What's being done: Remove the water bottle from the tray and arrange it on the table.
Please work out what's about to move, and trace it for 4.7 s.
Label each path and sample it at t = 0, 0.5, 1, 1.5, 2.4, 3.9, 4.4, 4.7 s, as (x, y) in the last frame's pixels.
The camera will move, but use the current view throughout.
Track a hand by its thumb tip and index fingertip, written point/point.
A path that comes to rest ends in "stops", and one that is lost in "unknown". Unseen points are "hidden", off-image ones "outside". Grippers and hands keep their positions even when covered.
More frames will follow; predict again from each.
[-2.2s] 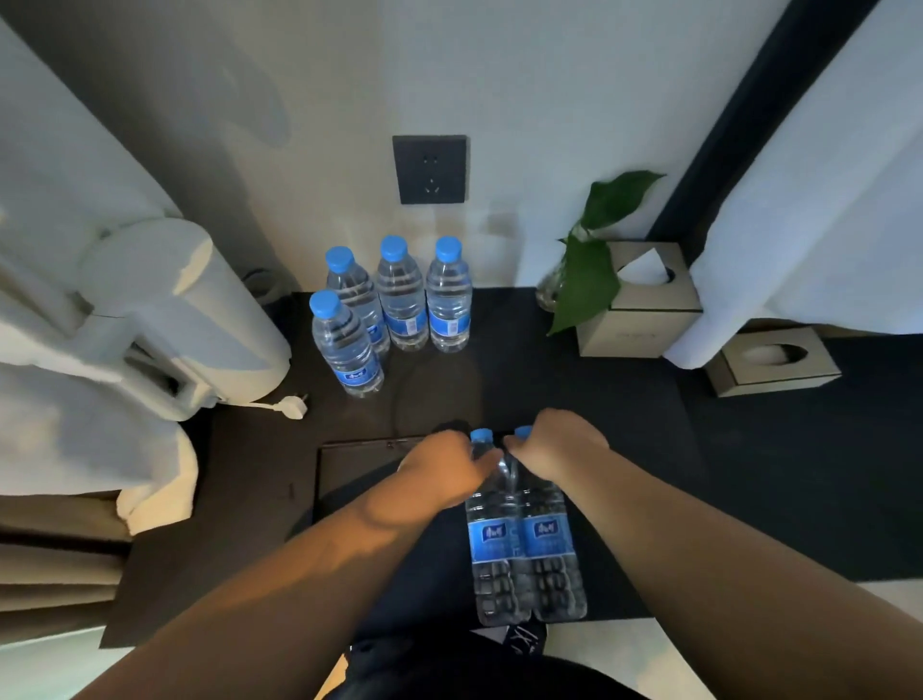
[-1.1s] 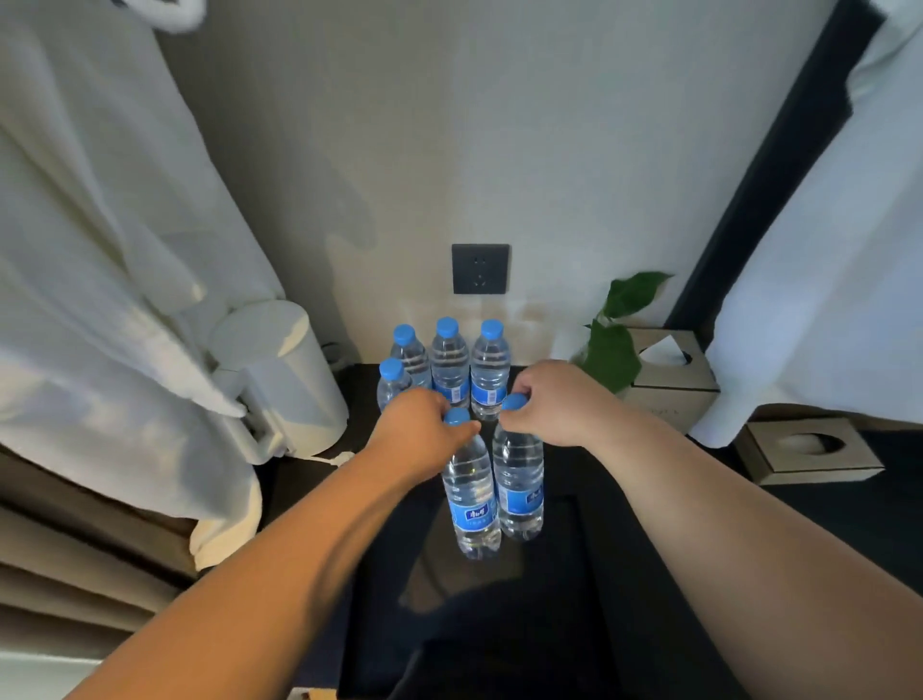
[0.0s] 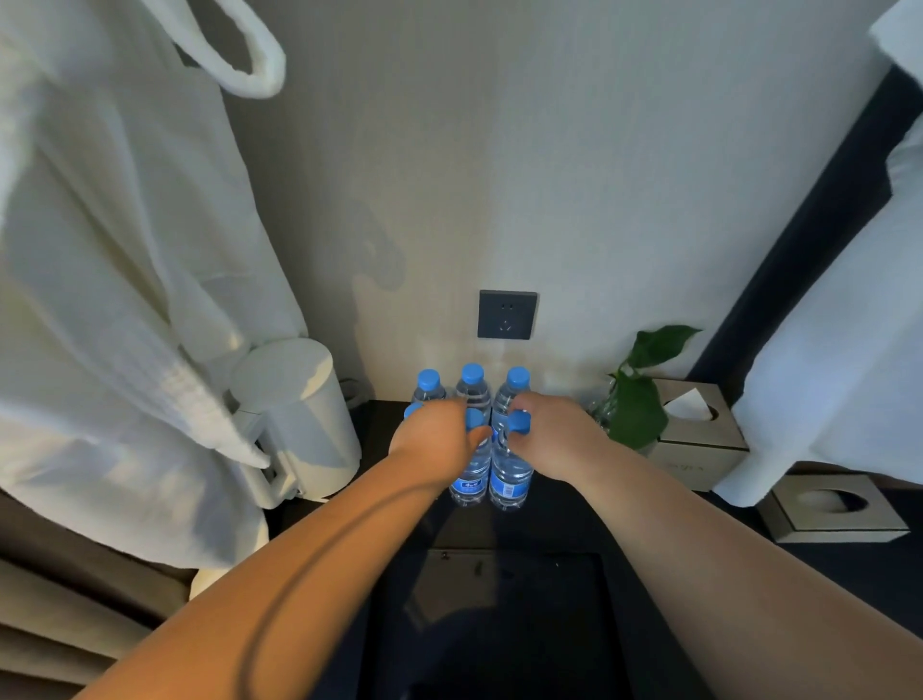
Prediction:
water bottle with blue cap: (428, 391) (428, 391) (431, 394) (433, 391) (430, 381) (425, 366) (425, 359) (438, 368)
left hand: (483, 421)/(462, 422) (440, 379)/(427, 361) (433, 368)/(419, 370) (436, 365)/(428, 362) (437, 364)/(429, 363) (436, 366)/(436, 361) stops
right hand: (511, 427)/(512, 410) (465, 368)/(471, 347) (462, 367)/(470, 361) (466, 370)/(473, 369) (465, 369)/(466, 363) (467, 364)/(467, 356) (466, 366)/(469, 357) (470, 371)/(478, 346)

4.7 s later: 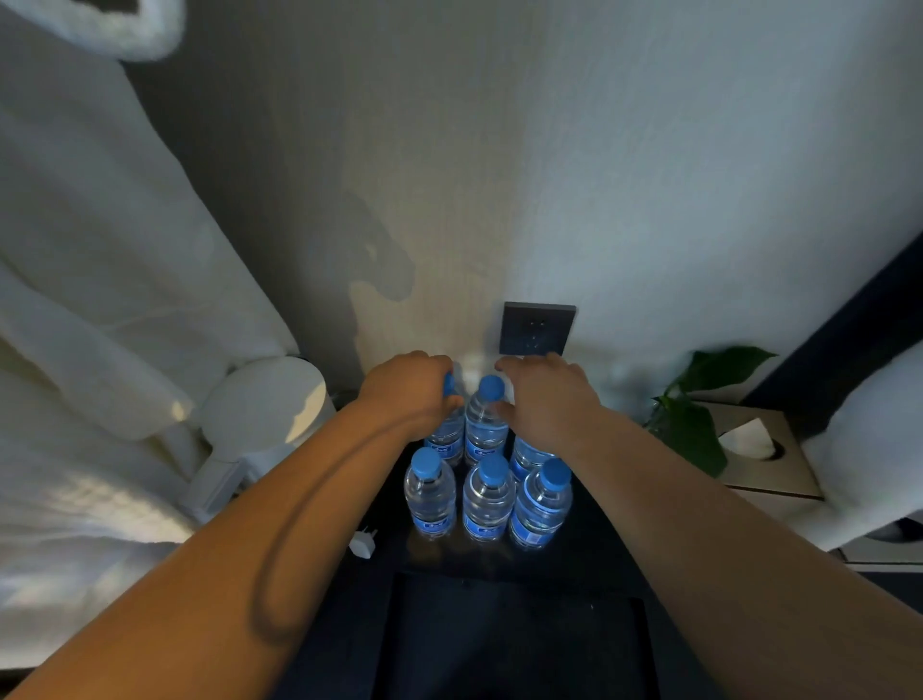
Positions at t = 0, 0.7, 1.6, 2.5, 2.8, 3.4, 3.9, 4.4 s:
water bottle with blue cap: (528, 455) (529, 423) (530, 424) (530, 426) (531, 426) (529, 430) (539, 408) (539, 408)
left hand: (459, 395)/(443, 382) (500, 387)/(503, 364) (496, 392)/(496, 374) (498, 390)/(496, 368) (500, 387)/(498, 369) (470, 388)/(454, 353) (442, 476)/(443, 451) (439, 458)/(438, 441)
right hand: (491, 400)/(500, 367) (528, 388)/(540, 381) (548, 396)/(546, 391) (548, 402)/(538, 385) (548, 402)/(539, 386) (525, 399)/(532, 361) (468, 478)/(498, 459) (474, 461)/(499, 453)

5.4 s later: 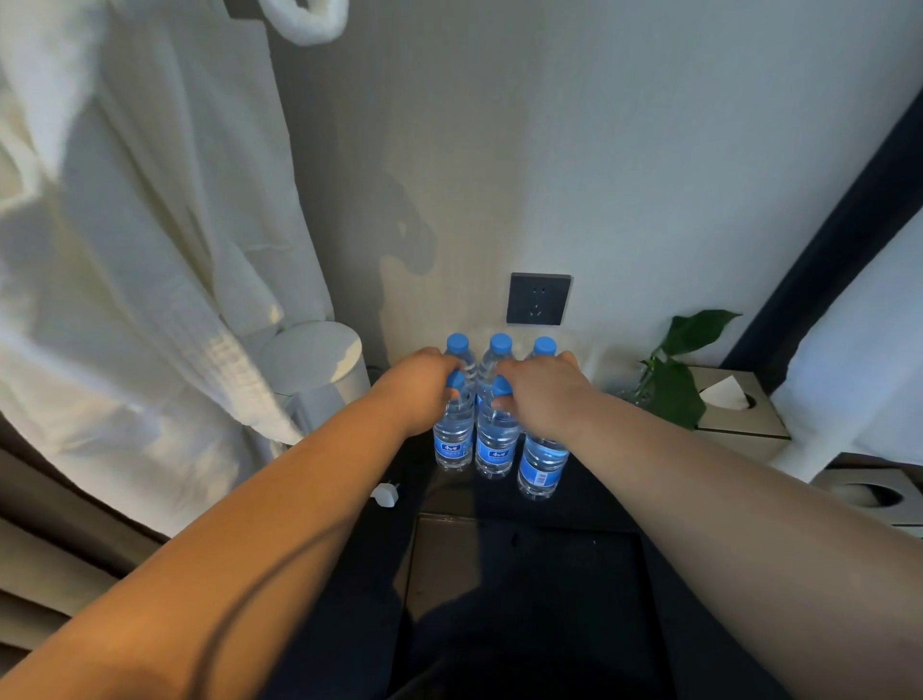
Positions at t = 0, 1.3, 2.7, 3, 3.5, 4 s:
water bottle with blue cap: (542, 459) (542, 459) (533, 436) stops
water bottle with blue cap: (453, 429) (453, 422) (457, 452) stops
left hand: (452, 390)/(460, 369) (454, 384)/(457, 364) (496, 401)/(501, 367) stops
right hand: (494, 391)/(499, 371) (492, 389)/(502, 363) (531, 391)/(546, 373) (541, 387)/(540, 360) (540, 384)/(542, 365) (548, 388)/(541, 374)

